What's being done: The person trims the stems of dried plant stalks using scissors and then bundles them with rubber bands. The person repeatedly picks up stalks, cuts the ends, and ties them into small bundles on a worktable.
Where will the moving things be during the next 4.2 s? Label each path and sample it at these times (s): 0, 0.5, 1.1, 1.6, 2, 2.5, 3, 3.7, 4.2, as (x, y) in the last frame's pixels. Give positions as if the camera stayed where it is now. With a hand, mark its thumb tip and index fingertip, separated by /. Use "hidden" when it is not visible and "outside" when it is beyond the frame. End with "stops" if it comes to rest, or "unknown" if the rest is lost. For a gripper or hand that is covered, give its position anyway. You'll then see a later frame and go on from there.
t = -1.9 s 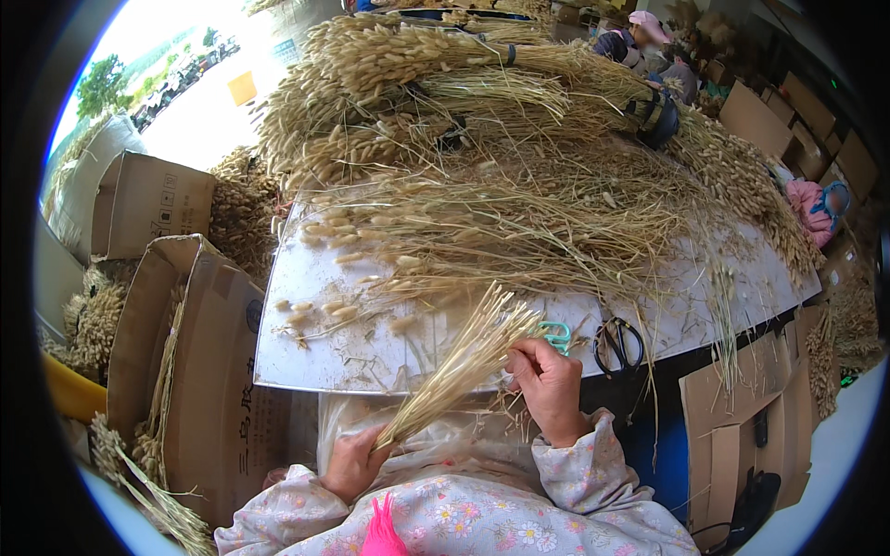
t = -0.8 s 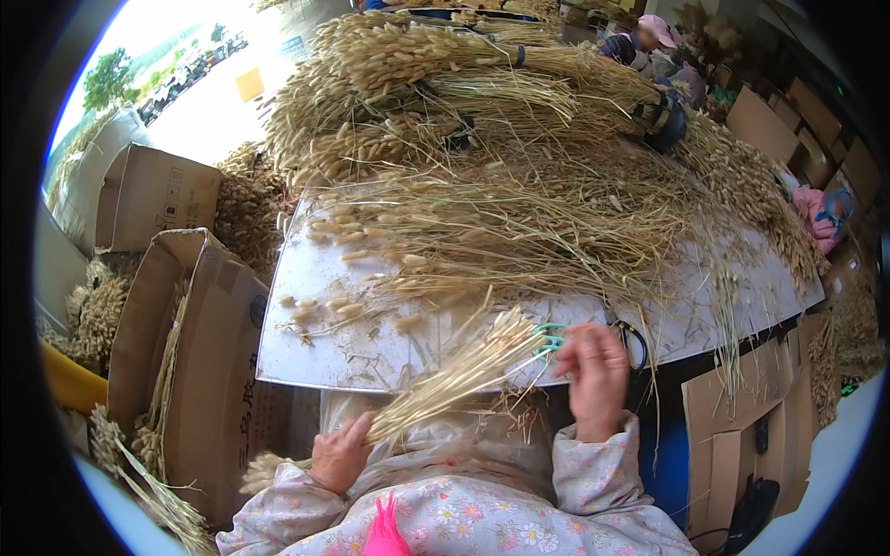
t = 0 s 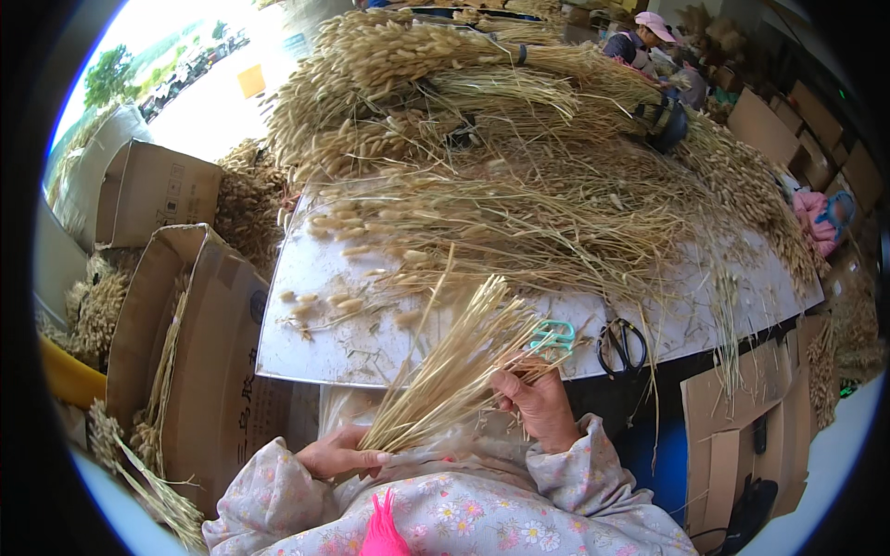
bundle of dried bunny-tail grass stalks: (424, 400) (427, 390) (434, 381) (430, 376) (438, 382) (425, 378) (436, 385) stops
left hand: (390, 458)/(397, 453) (393, 448)/(398, 461) (420, 441)/(411, 457) (396, 425)/(400, 449) (406, 429)/(409, 451) (391, 423)/(412, 441) (407, 437)/(420, 451) (403, 427)/(419, 462) (408, 435)/(434, 448)
right hand: (500, 374)/(496, 374) (578, 333)/(567, 337) (441, 389)/(455, 383) (668, 348)/(661, 362) (498, 370)/(504, 337) (534, 340)/(531, 354) (450, 397)/(443, 376) (453, 389)/(444, 374) (460, 391)/(455, 383)

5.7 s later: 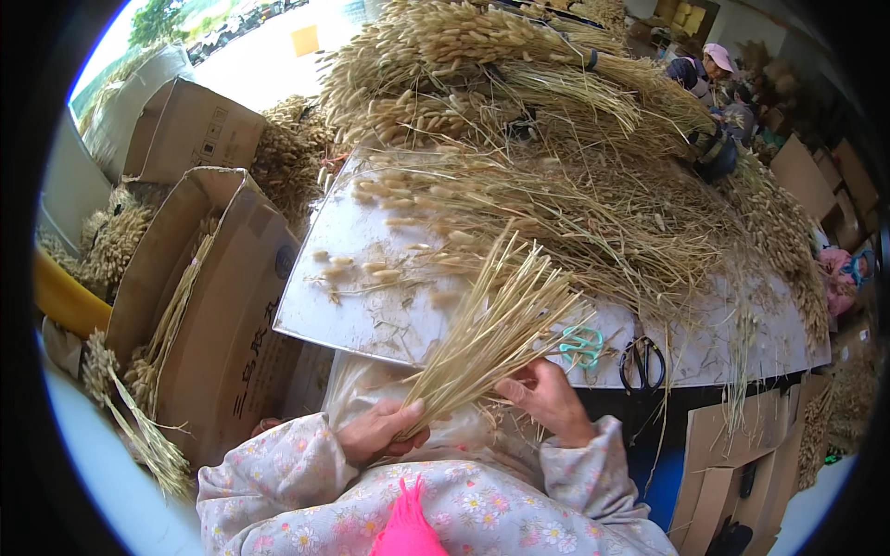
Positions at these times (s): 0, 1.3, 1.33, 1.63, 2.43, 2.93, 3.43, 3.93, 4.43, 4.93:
left hand: (421, 405)/(443, 427) (419, 402)/(423, 441) (420, 403)/(423, 441) (420, 404)/(425, 441) (418, 403)/(421, 441) (425, 416)/(442, 435) (418, 407)/(442, 423) (413, 398)/(440, 419) (420, 412)/(446, 428) (419, 408)/(443, 426)
right hand: (502, 384)/(500, 366) (511, 353)/(507, 328) (511, 354)/(506, 329) (510, 352)/(511, 332) (514, 355)/(515, 323) (589, 319)/(582, 319) (595, 442)/(581, 418) (565, 343)/(551, 355) (584, 350)/(570, 357) (653, 333)/(646, 351)

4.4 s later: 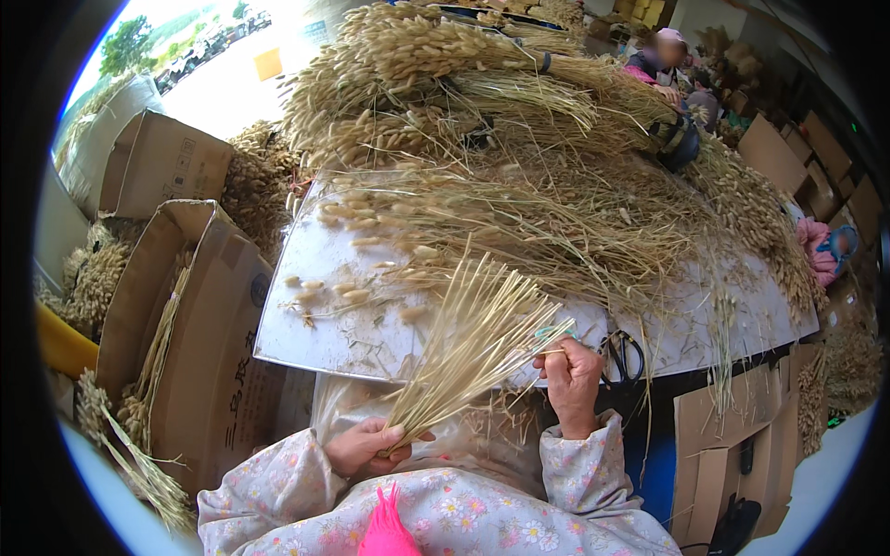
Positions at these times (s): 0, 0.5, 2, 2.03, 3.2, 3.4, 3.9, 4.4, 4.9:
bundle of dried bunny-tail grass stalks: (445, 381) (437, 375) (455, 383) (455, 383) (461, 366) (450, 368) (451, 365) (455, 387) (453, 374)
left hand: (401, 425)/(429, 439) (399, 421)/(425, 438) (423, 454)/(415, 424) (421, 452)/(421, 428) (435, 426)/(428, 416) (428, 421)/(421, 416) (425, 404)/(414, 425) (415, 395)/(447, 407) (420, 397)/(440, 416)
right hand: (555, 351)/(541, 358) (622, 326)/(616, 345) (430, 411)/(425, 399) (430, 413)/(425, 403) (473, 371)/(468, 359) (541, 347)/(532, 344) (438, 428)/(428, 386) (450, 398)/(442, 381) (456, 392)/(449, 376)

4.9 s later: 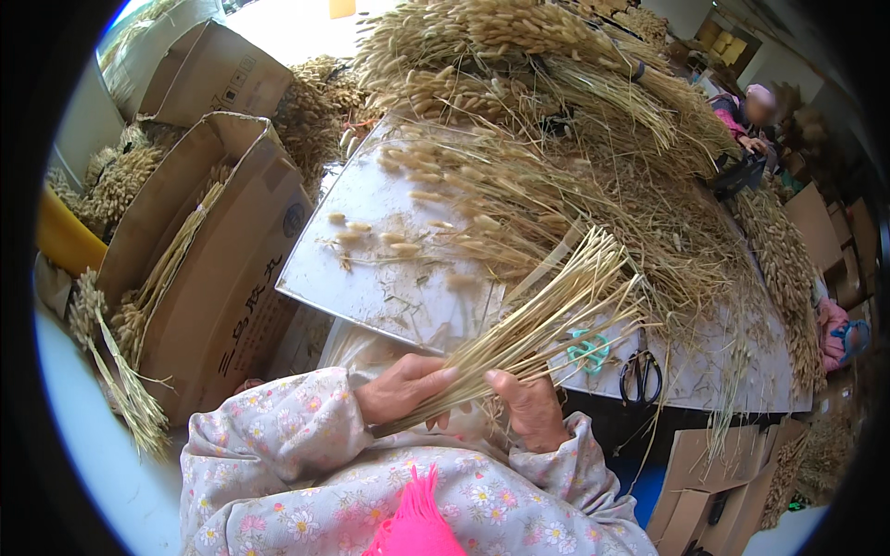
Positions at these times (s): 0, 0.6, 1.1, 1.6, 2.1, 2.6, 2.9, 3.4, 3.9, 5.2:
bundle of dried bunny-tail grass stalks: (494, 354) (498, 345) (500, 348) (503, 356) (510, 359) (505, 357) (504, 358) (503, 358) (502, 357) (481, 326)
left hand: (456, 371)/(467, 394) (452, 365)/(456, 394) (455, 367)/(458, 391) (471, 383)/(473, 403) (474, 387)/(469, 408) (472, 384)/(454, 407) (473, 387)/(458, 409) (470, 377)/(460, 413) (477, 375)/(477, 396) (442, 361)/(460, 384)
right hand: (492, 374)/(488, 356) (490, 367)/(487, 349) (487, 367)/(485, 350) (494, 369)/(488, 352) (522, 354)/(523, 345) (491, 368)/(490, 356) (494, 369)/(490, 353) (492, 373)/(487, 355) (489, 371)/(488, 359) (571, 433)/(563, 395)

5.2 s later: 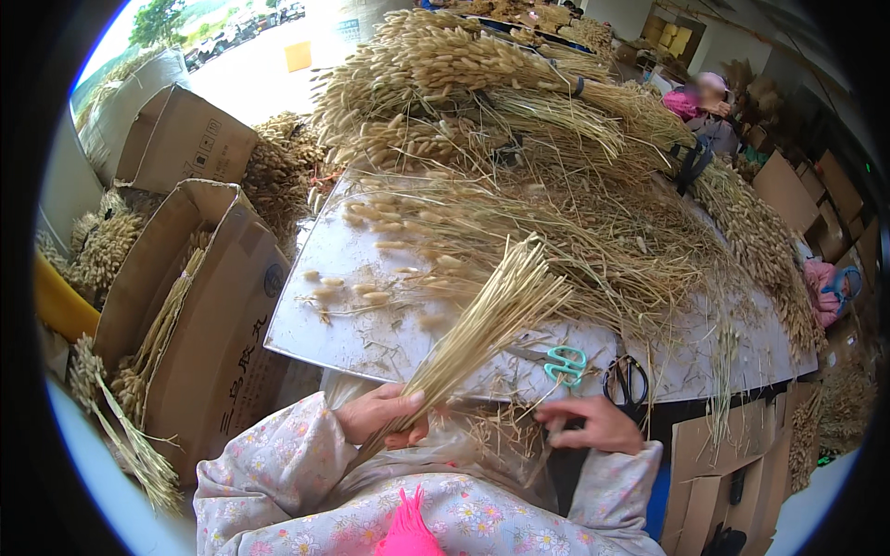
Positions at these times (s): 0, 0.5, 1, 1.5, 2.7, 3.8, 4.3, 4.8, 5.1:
bundle of dried bunny-tail grass stalks: (452, 359) (461, 380) (458, 388) (454, 367) (461, 400) (459, 407) (460, 416) stops
left hand: (420, 395)/(442, 414) (427, 400)/(451, 429) (435, 402)/(453, 430) (441, 398)/(455, 414) (423, 442)/(438, 428) (424, 438)/(423, 427) (374, 354)/(365, 344) (447, 411)/(458, 397) (446, 409)/(465, 389)
right hand: (558, 445)/(544, 411) (477, 384)/(473, 362) (478, 382)/(474, 364) (502, 368)/(490, 343) (521, 319)/(513, 351) (513, 323)/(503, 356) (518, 330)/(503, 363) (514, 330)/(505, 369) (513, 330)/(501, 362)

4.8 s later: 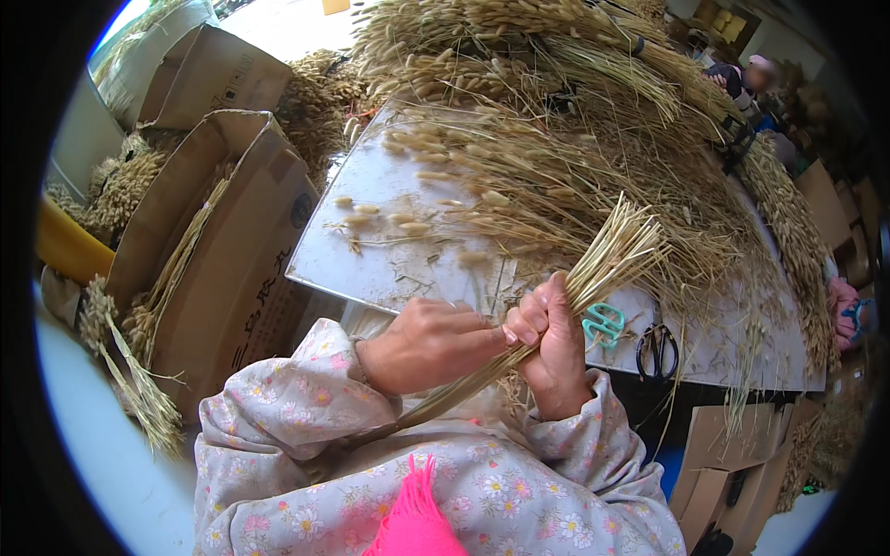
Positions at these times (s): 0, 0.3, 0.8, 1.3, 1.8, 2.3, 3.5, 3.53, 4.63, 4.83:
bundle of dried bunny-tail grass stalks: (503, 361) (503, 363) (503, 359) (505, 354) (534, 368) (331, 210) (498, 256) (500, 260) (513, 273) (511, 275)
left hand: (486, 357)/(501, 342) (485, 355)/(510, 334) (476, 337)/(467, 307) (486, 380)/(475, 374) (519, 403)/(498, 407) (334, 247)/(326, 282) (469, 309)/(476, 262) (470, 311)/(479, 268) (487, 314)/(497, 304) (488, 317)/(493, 304)
right hand: (568, 275)/(552, 317) (566, 275)/(548, 309) (577, 273)/(556, 308) (567, 271)/(555, 314) (616, 331)/(578, 350) (508, 249)/(516, 246) (472, 288)/(468, 281) (473, 292)/(469, 284) (498, 323)/(499, 317) (504, 315)/(508, 304)

